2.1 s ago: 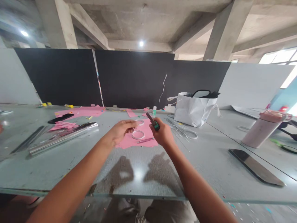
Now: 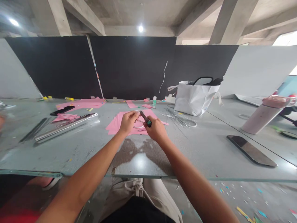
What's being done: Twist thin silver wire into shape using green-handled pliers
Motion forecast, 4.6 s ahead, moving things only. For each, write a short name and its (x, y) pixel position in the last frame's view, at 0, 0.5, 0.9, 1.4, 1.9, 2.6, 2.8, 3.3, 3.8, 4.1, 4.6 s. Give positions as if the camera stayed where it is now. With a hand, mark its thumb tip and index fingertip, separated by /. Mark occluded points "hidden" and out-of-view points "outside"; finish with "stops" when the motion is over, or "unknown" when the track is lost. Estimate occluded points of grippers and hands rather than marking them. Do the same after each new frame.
thin silver wire piece: (147, 111) (144, 114) (148, 111) (146, 112) (146, 112) (146, 112) (147, 111) (146, 111) (153, 100) (153, 100) (156, 101)
left hand: (139, 113)/(139, 119) (140, 113)/(139, 120) (138, 117)/(138, 116) (137, 119)/(139, 120) (138, 120)/(140, 118) (139, 122)/(139, 122) (136, 118)/(139, 118) (139, 118)/(136, 119) (139, 114)/(139, 118) stops

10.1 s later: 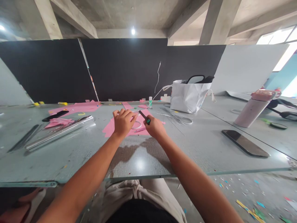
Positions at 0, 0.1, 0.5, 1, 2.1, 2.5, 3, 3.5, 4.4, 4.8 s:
left hand: (137, 115)/(135, 118) (136, 113)/(135, 117) (130, 111)/(133, 112) (136, 116)/(135, 116) (137, 118)/(136, 115) (136, 115)/(135, 118) (133, 113)/(133, 115) (136, 116)/(134, 116) (133, 115)/(133, 114) (136, 116)/(134, 117)

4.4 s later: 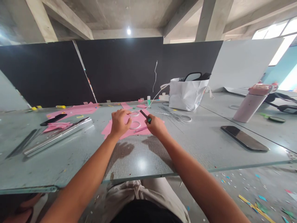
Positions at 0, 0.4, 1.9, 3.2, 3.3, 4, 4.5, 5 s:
thin silver wire piece: (153, 99) (152, 99) (153, 96) (144, 108) (144, 108) (137, 112) stops
right hand: (146, 121)/(146, 120) (145, 121)/(145, 121) (143, 122)/(143, 117) stops

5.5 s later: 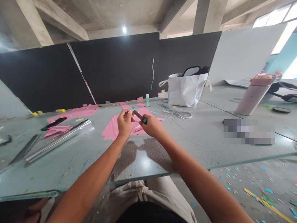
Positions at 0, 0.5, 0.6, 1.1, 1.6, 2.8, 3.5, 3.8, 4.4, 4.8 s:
green-handled pliers: (142, 118) (143, 117) (143, 117) (142, 120) (154, 132) (154, 128) (150, 132) (150, 136) stops
thin silver wire piece: (134, 112) (134, 111) (135, 109) (133, 113) (141, 124) (144, 115) (141, 118) (143, 118) (141, 123) (139, 123)
left hand: (132, 110)/(132, 114) (128, 109)/(129, 112) (126, 110)/(127, 110) (131, 114)/(130, 115) (137, 123)/(138, 123) (139, 112)/(141, 115) (138, 118)/(140, 119) (138, 119)/(142, 120) (139, 124)/(140, 123) (135, 122)/(138, 124)
right hand: (141, 123)/(141, 122) (141, 121)/(141, 122) (140, 121)/(141, 122) (140, 124)/(140, 125) (150, 139)/(153, 140) (145, 130)/(145, 131) (142, 137)/(140, 132) (140, 140)/(138, 137) (143, 137)/(145, 139) (144, 137)/(142, 137)

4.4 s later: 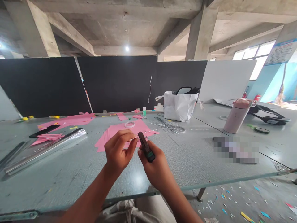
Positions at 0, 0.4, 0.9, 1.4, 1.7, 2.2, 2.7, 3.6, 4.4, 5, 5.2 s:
green-handled pliers: (147, 150) (146, 150) (149, 143) (148, 148) (147, 151) (146, 148) (149, 145) (145, 157) (151, 145) (143, 141) (145, 142)
thin silver wire piece: (138, 138) (136, 137) (139, 134) (136, 137) (136, 139) (136, 137) (172, 132) (144, 133) (136, 122) (137, 139) (139, 138)
left hand: (136, 138)/(137, 138) (133, 136)/(135, 138) (136, 133)/(135, 143) (132, 136)/(131, 138) (132, 138)/(132, 140) (131, 136)/(131, 141) (136, 138)/(135, 146) (140, 139)/(145, 138) (132, 126)/(136, 124) (136, 137)/(138, 138) (138, 137)/(141, 138)
right hand: (139, 151)/(141, 153) (139, 152)/(138, 151) (148, 146)/(145, 143) (141, 153)/(142, 155) (140, 156)/(142, 158) (141, 151)/(140, 150) (150, 148)/(146, 142) (136, 165)/(135, 163) (142, 147)/(144, 136) (140, 147)/(142, 142) (141, 147)/(143, 142)

